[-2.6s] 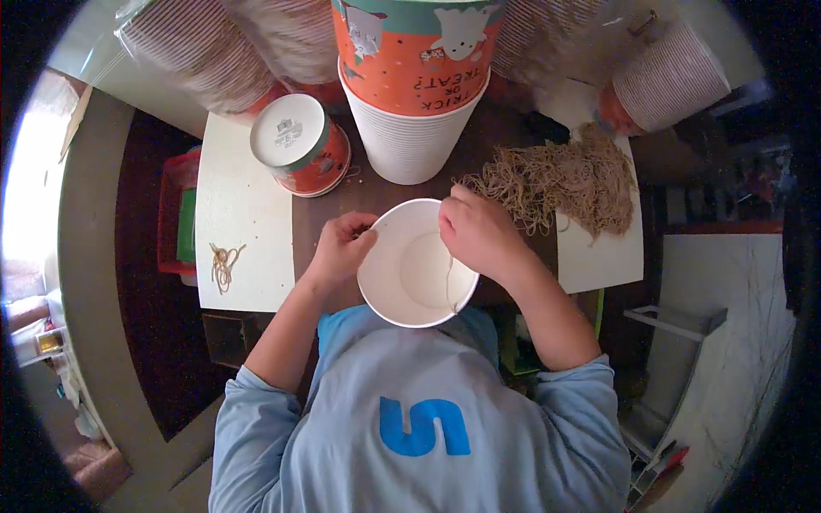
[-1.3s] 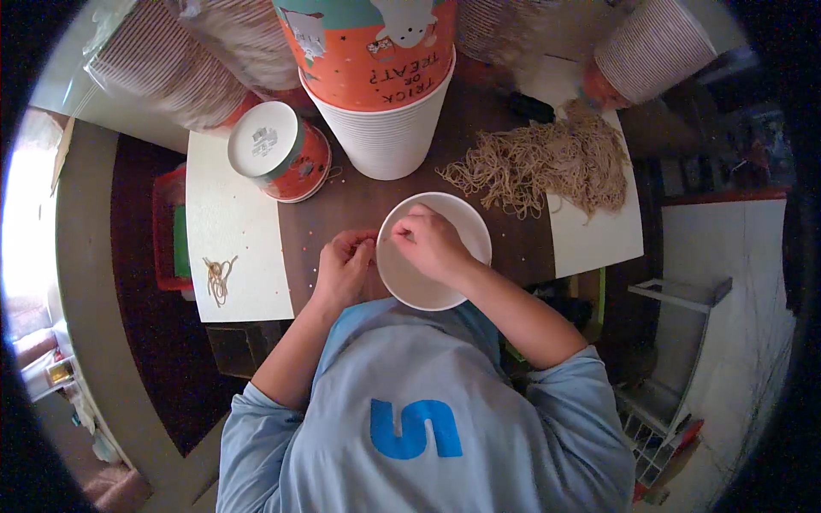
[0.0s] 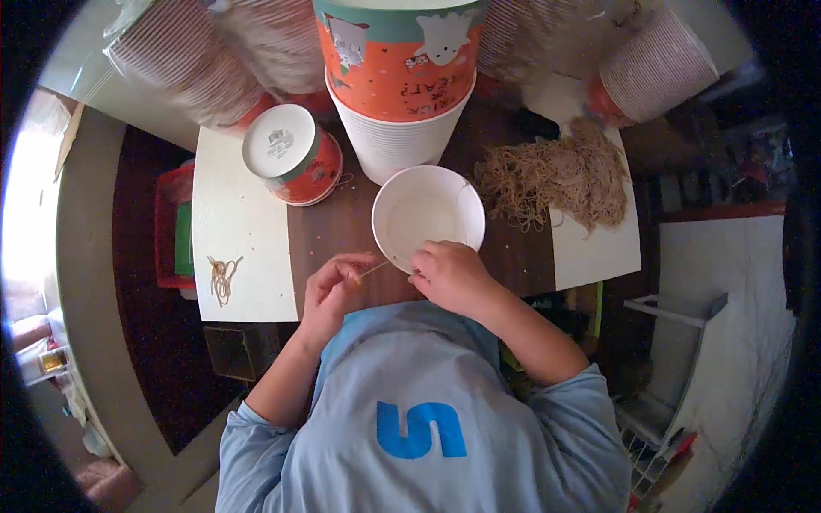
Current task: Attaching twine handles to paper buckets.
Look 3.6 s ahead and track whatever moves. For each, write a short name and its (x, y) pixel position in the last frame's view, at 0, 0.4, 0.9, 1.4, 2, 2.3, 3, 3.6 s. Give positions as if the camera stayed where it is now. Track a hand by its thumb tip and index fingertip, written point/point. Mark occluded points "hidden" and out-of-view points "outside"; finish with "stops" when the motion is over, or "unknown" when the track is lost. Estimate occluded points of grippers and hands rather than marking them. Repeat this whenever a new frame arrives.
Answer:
piece of brown twine: (375, 268) (382, 262) (385, 262) (381, 273) (391, 269) (393, 271) (397, 265) (398, 267)
left hand: (351, 280)/(355, 283) (387, 271)/(392, 261) (375, 265)/(376, 265) (371, 277)/(370, 273) (385, 283)/(383, 281) stops
right hand: (414, 279)/(418, 269) (392, 268)/(397, 262) (403, 270)/(398, 261) (388, 294)/(393, 288) (397, 283)/(395, 275) (402, 275)/(389, 273) (401, 291)/(404, 282) (408, 289)/(413, 273)

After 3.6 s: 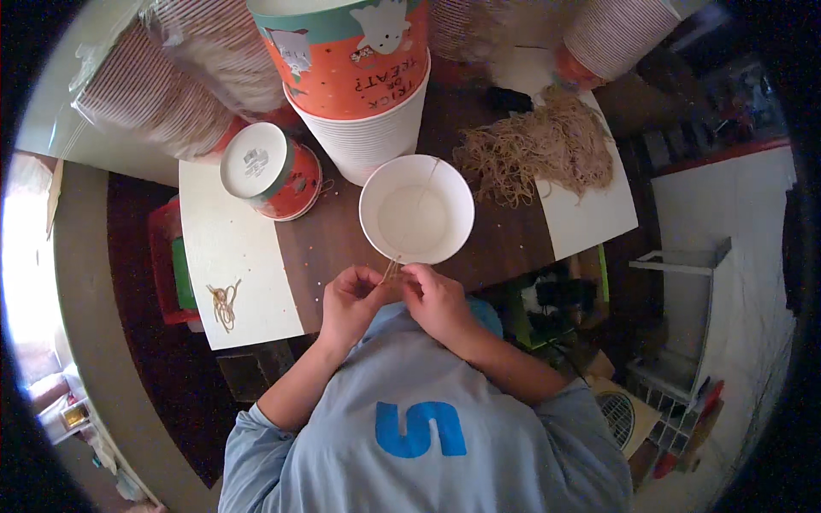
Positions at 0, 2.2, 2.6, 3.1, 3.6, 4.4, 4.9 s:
orange Halloween paper bucket: (416, 210) (415, 213) (413, 210) (413, 210) (410, 215) (264, 247) (263, 167)
left hand: (387, 284)/(381, 281) (369, 272)/(372, 270) (369, 266)/(372, 265) (374, 278)/(375, 280) (370, 261)/(373, 261) (225, 280)/(225, 244) (280, 199)/(240, 174)
right hand: (406, 285)/(408, 267) (395, 276)/(389, 273) (401, 274)/(404, 268) (389, 283)/(389, 274) (395, 282)/(402, 272) (348, 250)/(313, 208) (289, 187)/(297, 136)

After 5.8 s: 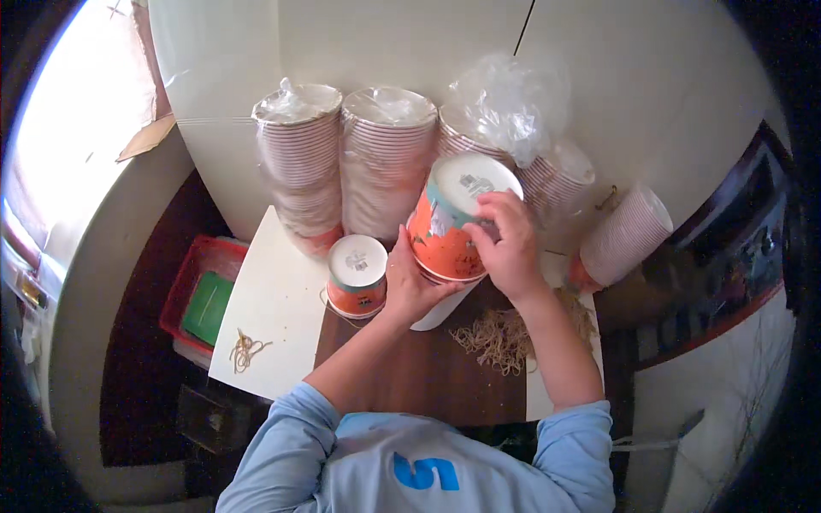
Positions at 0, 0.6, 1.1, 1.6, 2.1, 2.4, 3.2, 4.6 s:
orange Halloween paper bucket: (357, 273) (352, 275) (337, 277) stops
orange Halloween paper bucket: (462, 218) (542, 322) (409, 369) (415, 370) (427, 367) stops
piece of brown twine: hidden hidden hidden (498, 335) (535, 310) (550, 307) (497, 323) (436, 378)
left hand: (458, 285)/(408, 224) (365, 302)/(365, 279) (369, 346)/(361, 320) (372, 365)/(375, 344) (388, 352)/(383, 335) (452, 343)/(454, 325) (457, 373)/(458, 371) (430, 381)/(431, 386)
right hand: (470, 227)/(483, 214) (620, 300)/(597, 282) (440, 368)/(429, 367) (494, 334)/(498, 332) (550, 298)/(546, 298) (576, 293)/(568, 292) (520, 329)/(512, 329) (442, 385)/(442, 375)

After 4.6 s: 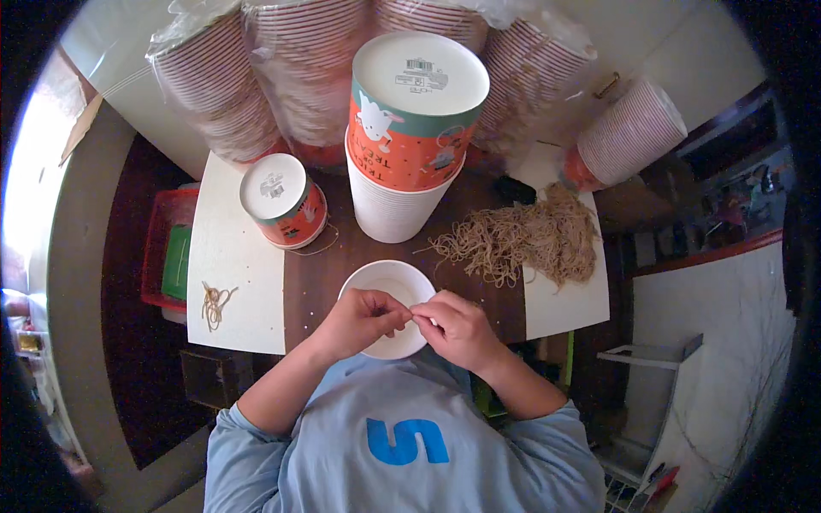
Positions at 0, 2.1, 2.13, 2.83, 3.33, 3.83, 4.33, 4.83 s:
orange Halloween paper bucket: (387, 308) (404, 308) (403, 308) (414, 290) (421, 270) (416, 272) stops
piece of brown twine: (410, 312) (435, 282) (435, 282) (372, 276) (375, 272) (385, 274) (372, 308) (368, 305)
left hand: (405, 316)/(407, 320) (360, 273)/(368, 274) (360, 273)/(368, 274) (367, 282)/(371, 278) (371, 277)/(372, 271) (356, 274)/(357, 278) (367, 320)/(369, 323) (361, 330)/(362, 316)
right hand: (418, 321)/(417, 310) (380, 279)/(381, 280) (380, 278)/(381, 279) (378, 276)/(379, 278) (382, 270)/(385, 274) (418, 275)/(418, 261) (369, 334)/(369, 330) (368, 325)/(371, 321)

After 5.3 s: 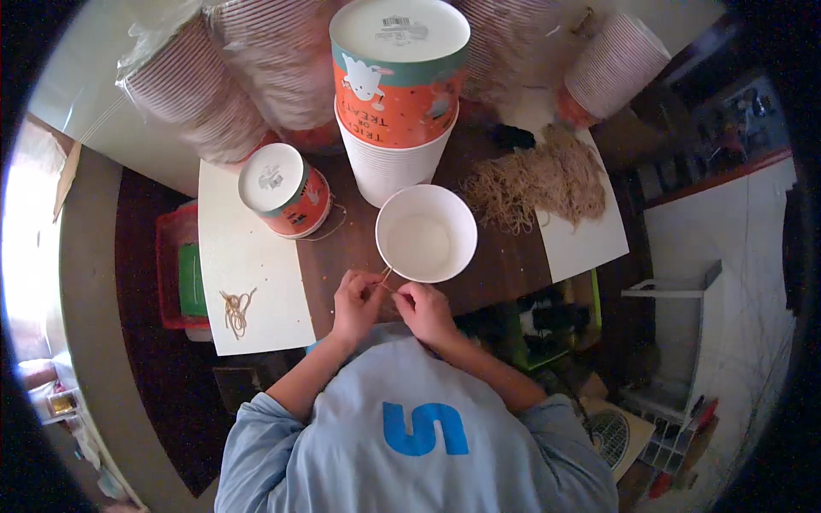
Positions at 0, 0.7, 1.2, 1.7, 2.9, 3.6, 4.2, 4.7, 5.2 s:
orange Halloween paper bucket: (426, 233) (433, 232) (431, 232) (431, 233) (428, 232) (417, 254) (427, 289) (426, 286) (427, 272)
piece of brown twine: (386, 278) (395, 275) (396, 277) (398, 275) (398, 294) (396, 320) (377, 299) (406, 280) (403, 301)
left hand: (382, 286)/(380, 278) (385, 289)/(389, 292) (388, 286)/(392, 290) (388, 293)/(387, 283) (377, 308)/(380, 315) (388, 336)/(396, 336) (316, 292)/(318, 297) (367, 281)/(374, 299) (398, 307)/(404, 316)
right hand: (396, 296)/(401, 292) (396, 282)/(393, 278) (401, 284)/(393, 284) (402, 282)/(398, 286) (406, 296)/(404, 296) (402, 319)/(398, 310) (467, 315)/(460, 302) (431, 259)/(426, 260) (390, 322)/(372, 274)

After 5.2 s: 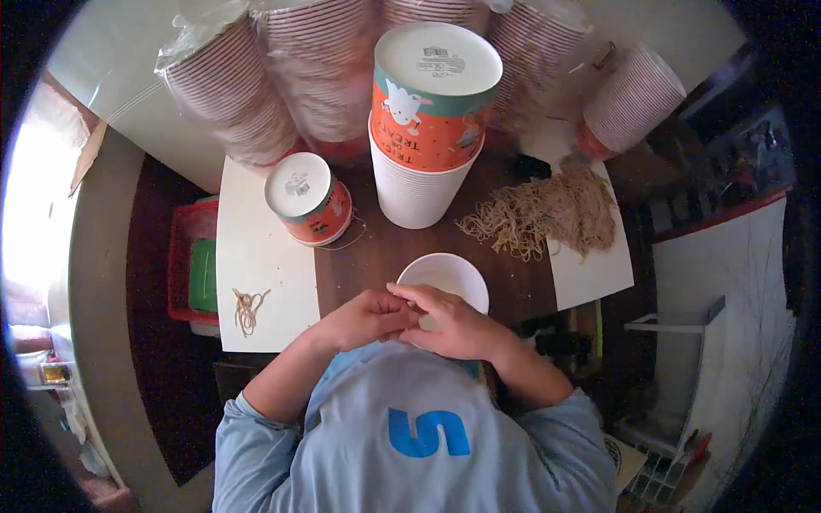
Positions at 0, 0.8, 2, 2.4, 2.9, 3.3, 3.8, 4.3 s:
orange Halloween paper bucket: (443, 289) (443, 289) (435, 299) (441, 306) (425, 303) (428, 308) (434, 305) (452, 296)
piece of brown twine: (418, 315) (410, 323) (467, 307) (468, 313) (443, 312) (450, 316) (451, 309) (415, 282)
left hand: (412, 320)/(417, 330) (402, 325)/(404, 328) (398, 278)/(406, 268) (404, 278)/(409, 269) (395, 271)/(400, 262) (403, 271)/(401, 268) (406, 281)/(400, 268) (398, 286)/(402, 280)
right hand: (404, 334)/(392, 287) (417, 326)/(418, 320) (460, 260)/(465, 261) (466, 270)/(469, 271) (448, 266)/(451, 267) (448, 269)/(451, 269) (447, 268)/(450, 267) (424, 282)/(427, 281)

